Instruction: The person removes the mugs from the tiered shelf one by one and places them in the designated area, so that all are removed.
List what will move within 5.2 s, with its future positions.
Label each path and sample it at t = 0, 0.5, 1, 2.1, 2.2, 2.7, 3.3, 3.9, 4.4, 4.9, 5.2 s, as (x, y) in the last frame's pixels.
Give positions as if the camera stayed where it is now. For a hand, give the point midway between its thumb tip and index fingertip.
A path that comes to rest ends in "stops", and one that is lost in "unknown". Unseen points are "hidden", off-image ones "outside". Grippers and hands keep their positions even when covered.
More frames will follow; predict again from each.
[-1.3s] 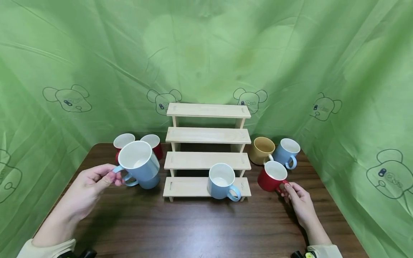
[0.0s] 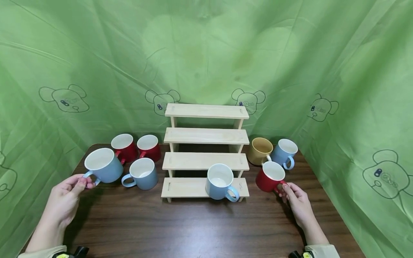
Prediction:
light blue mug: (103, 166) (103, 170) (105, 173) stops
left hand: (86, 180) (85, 183) (87, 187) (90, 188) stops
right hand: (283, 189) (283, 189) (283, 189) (283, 189) (283, 189) (283, 188) (284, 178) (245, 178) (235, 186) (231, 192) (230, 193)

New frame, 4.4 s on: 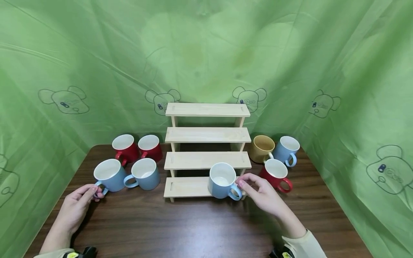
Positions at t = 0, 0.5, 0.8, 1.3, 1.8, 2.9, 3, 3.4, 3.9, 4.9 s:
light blue mug: (222, 180) (222, 180) (222, 180) (222, 180) (221, 180) (227, 175) (229, 173) (247, 163) (278, 152) (313, 162)
right hand: (237, 185) (234, 190) (233, 192) (233, 193) (232, 195) (240, 191) (242, 189) (261, 181) (294, 170) (330, 177)

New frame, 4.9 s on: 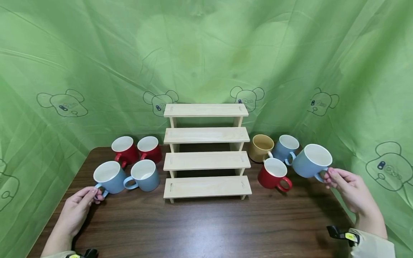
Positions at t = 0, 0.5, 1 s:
light blue mug: (312, 161) (308, 168) (304, 172)
right hand: (329, 175) (325, 182) (319, 185)

